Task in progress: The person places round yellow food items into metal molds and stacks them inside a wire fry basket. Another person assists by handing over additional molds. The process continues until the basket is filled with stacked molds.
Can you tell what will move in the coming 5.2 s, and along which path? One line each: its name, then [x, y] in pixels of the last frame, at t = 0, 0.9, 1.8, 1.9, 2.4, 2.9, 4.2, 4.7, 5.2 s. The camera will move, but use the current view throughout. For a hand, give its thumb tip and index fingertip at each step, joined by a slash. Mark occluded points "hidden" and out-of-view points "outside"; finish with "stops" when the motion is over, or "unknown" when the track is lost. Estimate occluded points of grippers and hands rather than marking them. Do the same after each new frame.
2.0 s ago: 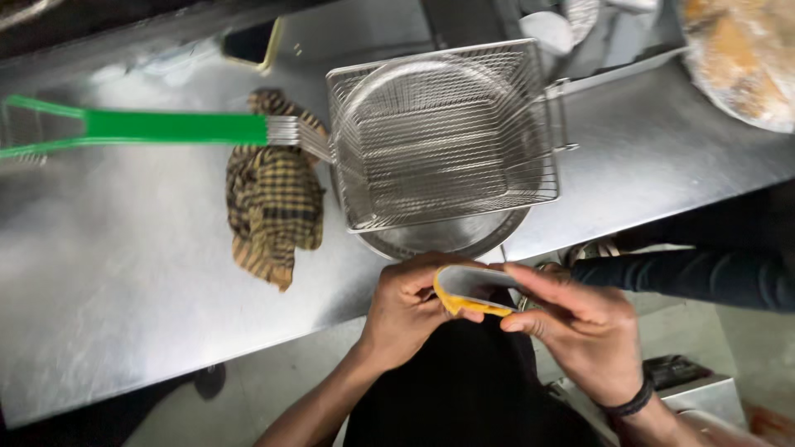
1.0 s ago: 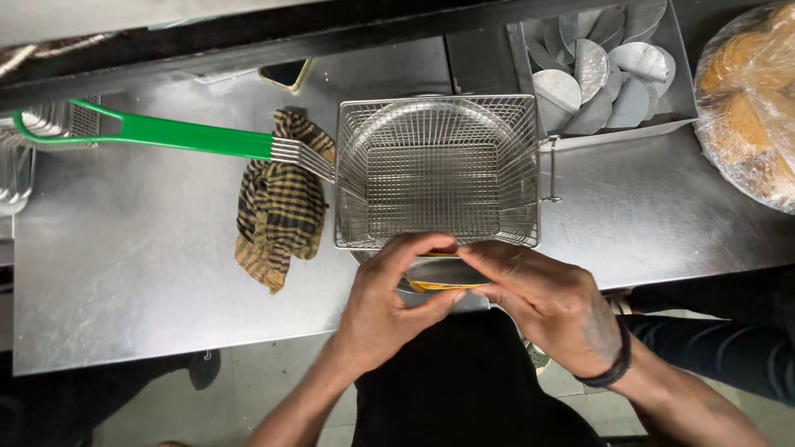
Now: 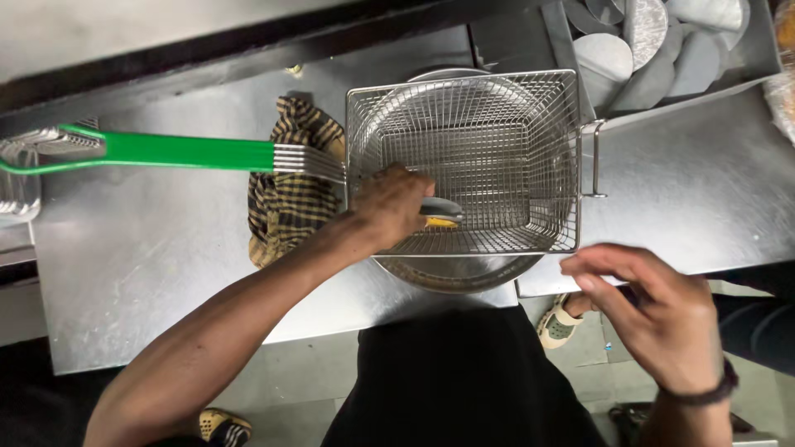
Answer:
metal taco mold with yellow tortilla: [437, 212] [437, 224] [411, 215] [408, 214] [406, 209] [400, 207] [403, 208] [423, 214] [417, 228]
left hand: [422, 221]/[420, 199] [426, 198]/[404, 229] [382, 218]/[383, 210] [377, 215]/[381, 206] [377, 216]/[378, 202] [375, 217]/[380, 198] [375, 219]/[377, 200] [391, 222]/[394, 206] [403, 213]/[407, 214]
right hand: [582, 279]/[583, 256] [606, 282]/[606, 262] [678, 310]/[679, 292] [709, 314]/[710, 295] outside outside outside outside [684, 276]/[724, 234]

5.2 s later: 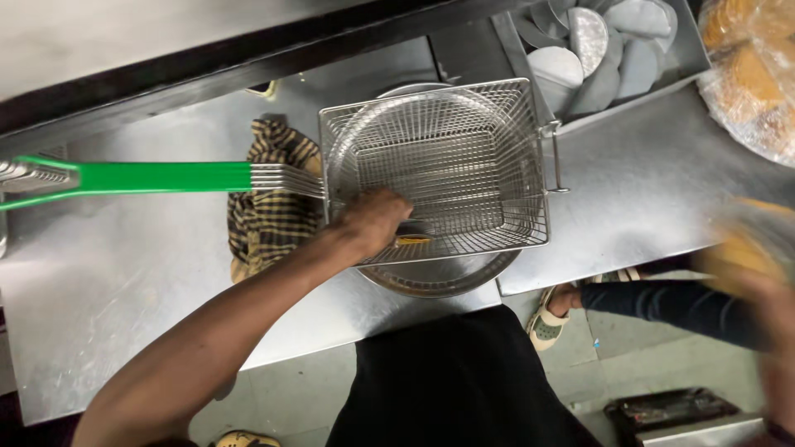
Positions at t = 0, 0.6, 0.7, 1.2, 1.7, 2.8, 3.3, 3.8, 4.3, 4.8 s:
metal taco mold with yellow tortilla: [752, 242] [399, 189] [399, 194] [396, 198] [398, 200] [401, 211] [402, 212] [401, 221] stops
left hand: [393, 223]/[397, 223] [388, 224]/[393, 214] [388, 218]/[393, 213] [385, 226]/[390, 223] [388, 217]/[391, 223] [370, 228]/[376, 221] [375, 221]/[390, 195] [389, 213]/[392, 213] [396, 210]/[393, 215] [398, 211]/[394, 216]
right hand: [657, 254]/[687, 213] [418, 199]/[423, 114] [418, 204]/[418, 117] [402, 214]/[406, 135] [398, 221]/[398, 143] [407, 218]/[395, 170] [402, 223]/[394, 176] [405, 232]/[398, 176] [436, 210]/[425, 189] [445, 217]/[430, 207]

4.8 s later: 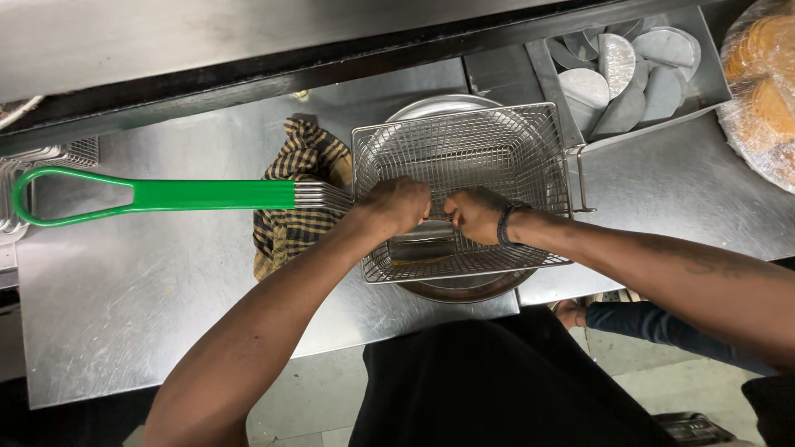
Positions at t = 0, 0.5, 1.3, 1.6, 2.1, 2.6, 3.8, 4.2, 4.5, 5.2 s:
metal taco mold with yellow tortilla: [429, 230] [426, 231] [430, 227] [424, 228] [405, 229] [419, 240] [410, 227] [417, 232] [413, 225] [426, 230]
left hand: [422, 214]/[417, 219] [420, 214]/[419, 218] [414, 212]/[424, 217] [409, 220]/[407, 221] [388, 212]/[396, 213] [400, 227]/[402, 232] [394, 213]/[407, 218] [398, 215]/[410, 218] [395, 209]/[407, 211] [407, 218]/[417, 224]
right hand: [467, 223]/[451, 212] [483, 209]/[469, 190] [671, 226]/[662, 206] [671, 233]/[661, 207] [713, 255]/[705, 238] [672, 271]/[669, 252] [639, 260]/[635, 241] [649, 261]/[683, 210] [651, 261]/[698, 206] [642, 211]/[658, 184]

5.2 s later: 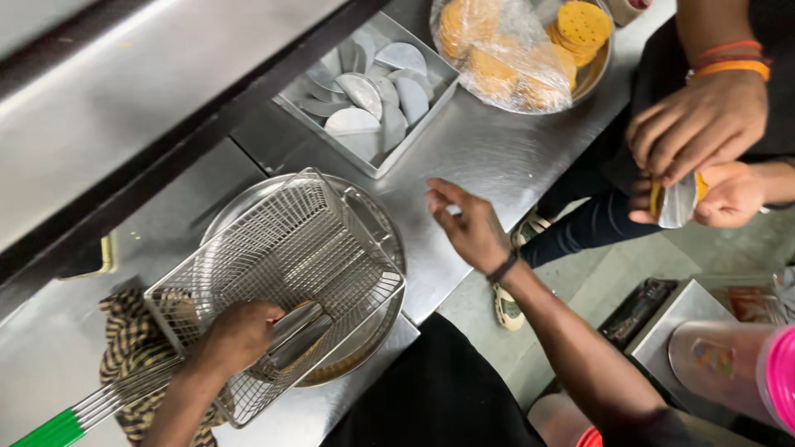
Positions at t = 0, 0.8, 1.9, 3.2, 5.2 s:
metal taco mold with yellow tortilla: [293, 323] [294, 323] [292, 323] [302, 320] [269, 342]
metal taco mold with yellow tortilla: [677, 199] [677, 199] [677, 199] [677, 199] [357, 228]
empty half-round metal mold: hidden [385, 92] [410, 91] hidden hidden
left hand: [265, 326]/[283, 322] [270, 323]/[283, 315] [267, 327]/[278, 323] [274, 323]/[282, 319] [260, 337]/[264, 337]
right hand: [436, 206]/[434, 178] [391, 98]/[398, 88] [403, 107]/[410, 92] [438, 155]/[451, 124] [443, 231]/[419, 183]

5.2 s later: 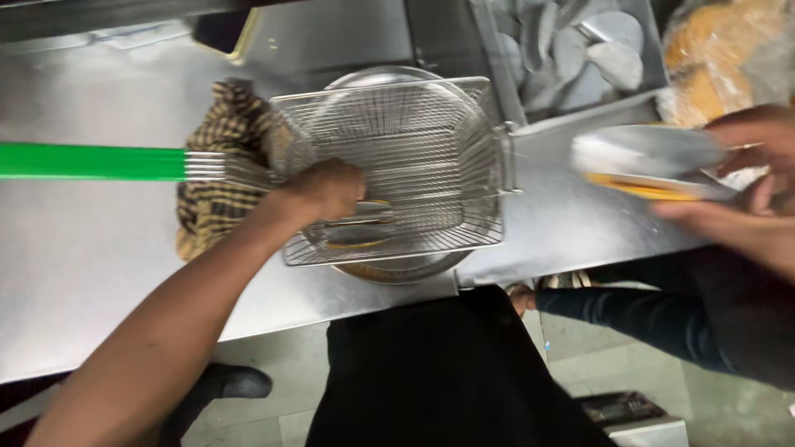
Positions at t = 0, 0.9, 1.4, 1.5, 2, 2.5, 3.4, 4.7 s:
metal taco mold with yellow tortilla: [652, 164] [387, 155] [383, 159] [386, 163] [387, 170] [392, 177] [386, 181] [375, 181]
left hand: [343, 203]/[344, 205] [353, 193]/[357, 192] [355, 194]/[358, 193] [357, 189]/[361, 189] [359, 188]/[363, 187] [355, 192]/[357, 189] [353, 177]/[352, 170] [361, 201]/[354, 175]
right hand: [645, 229]/[652, 164] [390, 178]/[392, 142] [383, 180]/[379, 152] [381, 183]/[376, 154] [377, 190]/[366, 161] [378, 195]/[358, 170] [372, 202]/[367, 178] [371, 201]/[363, 186]

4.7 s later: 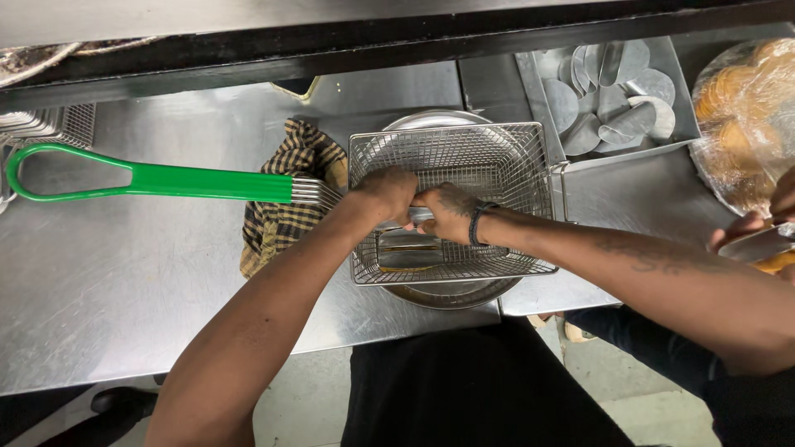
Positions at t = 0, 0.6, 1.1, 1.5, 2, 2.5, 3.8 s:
metal taco mold with yellow tortilla: [760, 247] [760, 247] [760, 247] [760, 247] [760, 247] [745, 299] [411, 177]
left hand: [408, 232]/[402, 209] [409, 232]/[399, 205] [408, 229]/[411, 209] [403, 224]/[402, 209] [415, 228]/[385, 218] [412, 223]/[382, 218] [400, 196]/[401, 197]
right hand: [419, 232]/[411, 218] [431, 242]/[433, 244] [438, 251]/[439, 248] [445, 270]/[430, 243] [770, 330]/[749, 275] [765, 298]/[738, 260] [412, 195]/[412, 175]

